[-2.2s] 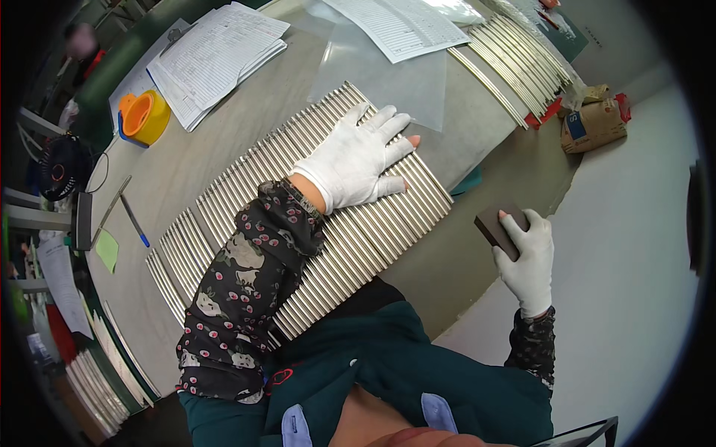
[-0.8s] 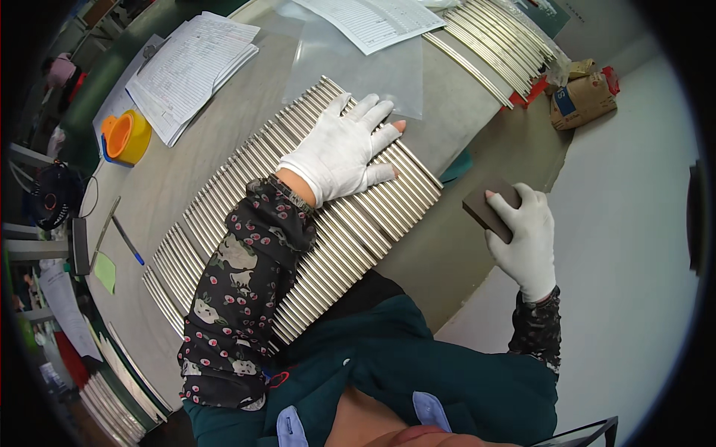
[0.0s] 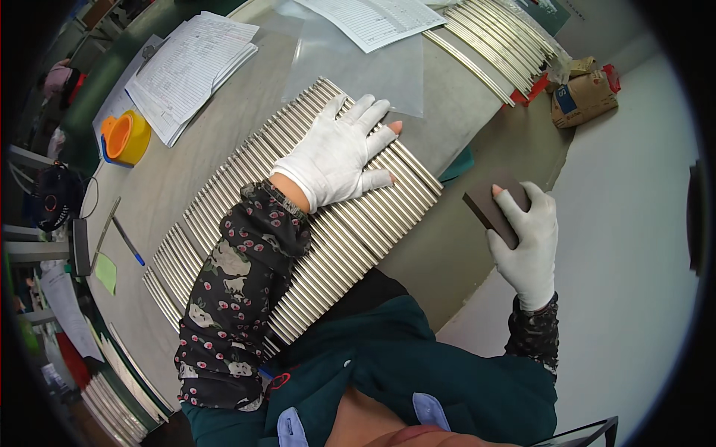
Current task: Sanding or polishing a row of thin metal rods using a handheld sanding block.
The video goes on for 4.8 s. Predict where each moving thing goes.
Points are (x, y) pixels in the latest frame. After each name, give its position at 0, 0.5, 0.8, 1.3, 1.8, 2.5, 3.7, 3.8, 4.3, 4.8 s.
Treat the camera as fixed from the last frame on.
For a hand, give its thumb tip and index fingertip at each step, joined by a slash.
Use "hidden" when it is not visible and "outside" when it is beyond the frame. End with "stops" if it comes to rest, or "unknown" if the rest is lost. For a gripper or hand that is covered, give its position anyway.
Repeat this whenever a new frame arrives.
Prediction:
dark brown sanding block: (497, 208) (463, 183) (468, 192) (436, 168) (455, 197) (480, 221) (470, 223) (475, 223) (449, 197) (418, 168)
left hand: (394, 181)/(393, 121) (395, 179)/(395, 119) (393, 182)/(392, 120) (392, 189)/(390, 119) (392, 188)/(389, 120) (392, 186)/(389, 119) (369, 201)/(374, 136) (370, 200)/(375, 136) (372, 199)/(377, 134) (376, 197)/(378, 132)
right hand: (493, 229)/(494, 191) (463, 208)/(462, 167) (467, 223)/(470, 181) (441, 202)/(440, 159) (452, 222)/(454, 182) (478, 242)/(478, 203) (466, 243)/(466, 205) (473, 248)/(476, 210) (448, 225)/(448, 184) (425, 204)/(423, 162)

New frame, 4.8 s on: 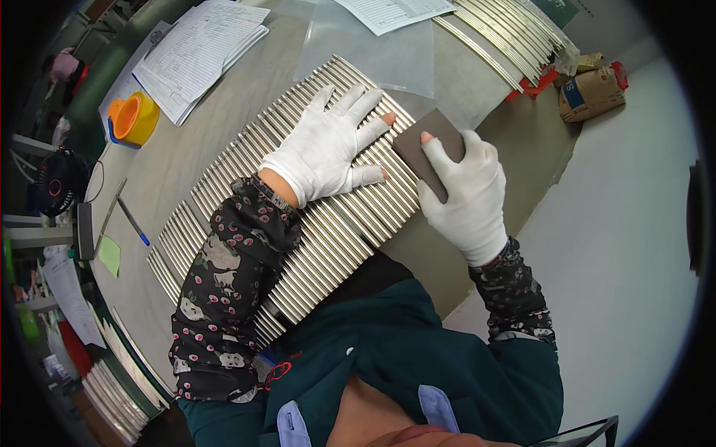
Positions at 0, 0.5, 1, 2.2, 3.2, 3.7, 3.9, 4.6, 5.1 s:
dark brown sanding block: (430, 151) (486, 204) (420, 152) (422, 164) (427, 175) (453, 210) (454, 212) (413, 161) (454, 213)
right hand: (437, 188)/(435, 144) (482, 228)/(480, 189) (427, 191)/(428, 147) (427, 201)/(428, 156) (434, 211)/(431, 170) (450, 241)/(456, 202) (451, 242)/(456, 203) (418, 198)/(418, 155) (454, 244)/(457, 202)

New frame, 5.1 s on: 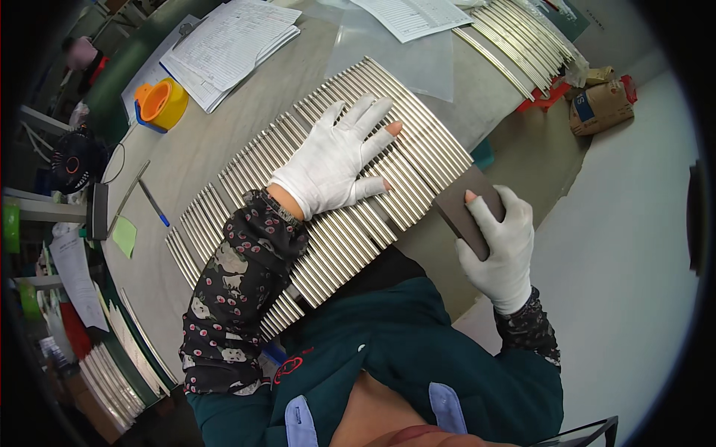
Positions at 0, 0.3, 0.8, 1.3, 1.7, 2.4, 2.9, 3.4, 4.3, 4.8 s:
dark brown sanding block: (469, 208) (458, 202) (426, 166) (463, 206) (448, 206) (472, 212) (484, 196) (502, 186) (516, 189) (507, 192)
large bunch of thin metal rods: (324, 197) (324, 198) (324, 199) (321, 199) (321, 201) (329, 193) (334, 184) (334, 182) (321, 198) (329, 192)
left hand: (392, 189)/(398, 124) (380, 198)/(382, 132) (380, 198)/(384, 133) (377, 197)/(378, 133) (379, 199)/(380, 133) (387, 190)/(384, 125) (399, 180)/(391, 118) (405, 178)/(399, 114) (279, 257)/(280, 187) (330, 219)/(328, 152)
right hand: (467, 237)/(472, 197) (454, 229)/(458, 188) (432, 200)/(432, 157) (462, 234)/(465, 193) (444, 227)/(444, 185) (469, 239)/(475, 202) (473, 223)/(482, 185) (492, 212)/(505, 175) (512, 211)/(524, 173) (502, 215)/(515, 175)

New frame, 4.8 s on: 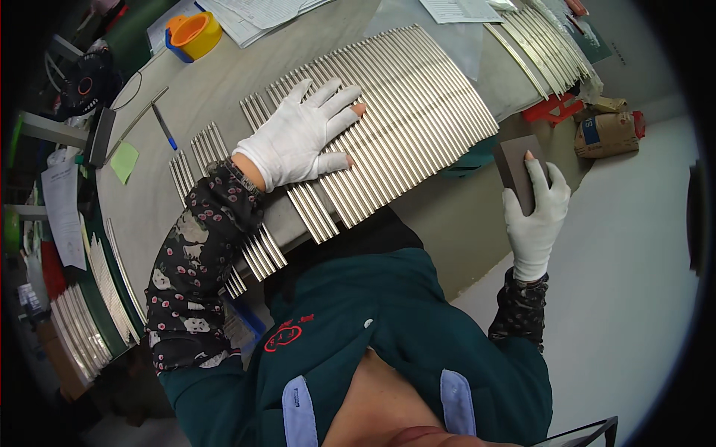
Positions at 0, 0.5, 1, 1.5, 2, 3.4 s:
dark brown sanding block: (520, 170) (518, 149) (523, 145) (501, 68) (498, 74) (498, 74)
large bunch of thin metal rods: (352, 140) (335, 145) (340, 135) (337, 140) (305, 161) (296, 173)
left hand: (349, 165)/(358, 104) (227, 247)/(225, 176) (377, 271)/(406, 211) (362, 264)/(373, 206) (323, 286)/(331, 228) (264, 150)/(251, 106)
right hand: (511, 194)/(529, 156) (509, 172)/(527, 133) (515, 165)/(529, 127) (491, 77)/(510, 59) (346, 213)/(333, 141) (288, 146)/(275, 98)

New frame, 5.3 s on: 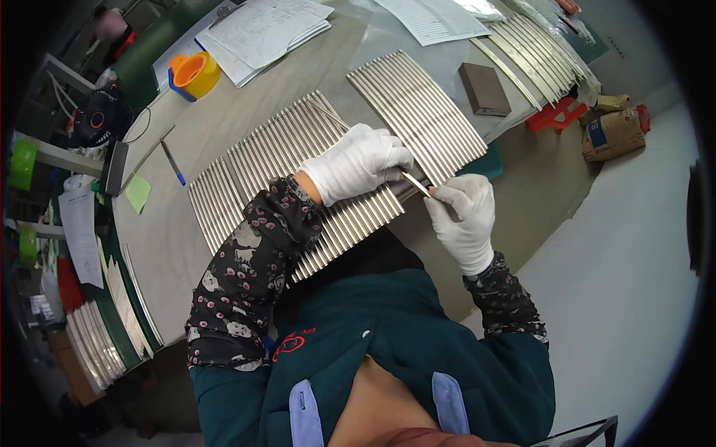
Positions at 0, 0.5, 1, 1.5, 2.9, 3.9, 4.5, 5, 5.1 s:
dark brown sanding block: (484, 89) (481, 86) (481, 177) (488, 170) (509, 83) (492, 86) stops
large bunch of thin metal rods: (289, 188) (289, 188) (289, 188) (289, 188) (289, 188) (262, 213) (276, 217) (273, 239) (277, 247)
left hand: (399, 178)/(404, 169) (403, 177)/(403, 168) (399, 175)/(400, 165) (399, 176)/(399, 165) (395, 174)/(403, 171) (256, 281)/(249, 231) (234, 189)/(213, 162) (246, 209)/(221, 179) (251, 218)/(224, 186)
right hand: (436, 194)/(443, 190) (463, 100)/(486, 78) (471, 221)/(465, 184) (476, 210)/(472, 179) (492, 106)/(510, 83) (307, 259)/(275, 206) (249, 185)/(244, 133) (252, 207)/(244, 156) (259, 215)/(248, 164)

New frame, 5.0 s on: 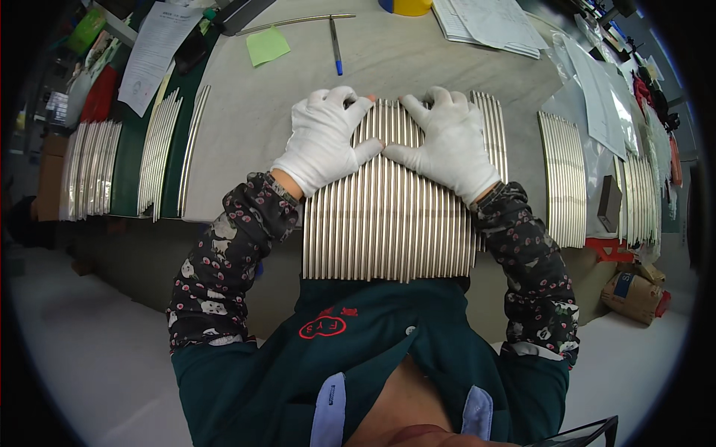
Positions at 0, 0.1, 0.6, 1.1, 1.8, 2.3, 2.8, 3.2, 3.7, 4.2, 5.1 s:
large bunch of thin metal rods: (387, 192) (389, 202) (390, 201) (405, 207) (417, 50) (414, 65) (395, 165) (359, 169) stops
small bunch of thin metal rods: (564, 179) (564, 179) (564, 179) (564, 179) (564, 179) (564, 179) (564, 179) (564, 179) (564, 179) (549, 188) (491, 187)
left hand: (375, 145)/(367, 99) (377, 157)/(368, 108) (300, 242)/(340, 195) (412, 242)/(456, 264) (448, 57)/(449, 10) (440, 32)/(431, 27) (410, 128)/(387, 79) (346, 156)/(340, 108) (371, 236)/(396, 178) (464, 223)/(515, 200) (460, 243)/(528, 227)
right hand: (387, 149)/(408, 99) (391, 161)/(410, 108) (476, 276)/(465, 288) (401, 283)/(386, 271) (455, 56)/(451, 68) (389, 134)/(392, 110) (369, 211)/(370, 203) (422, 193)/(448, 198) (488, 201)/(499, 199) (566, 185)/(577, 201) (515, 238)/(474, 251)

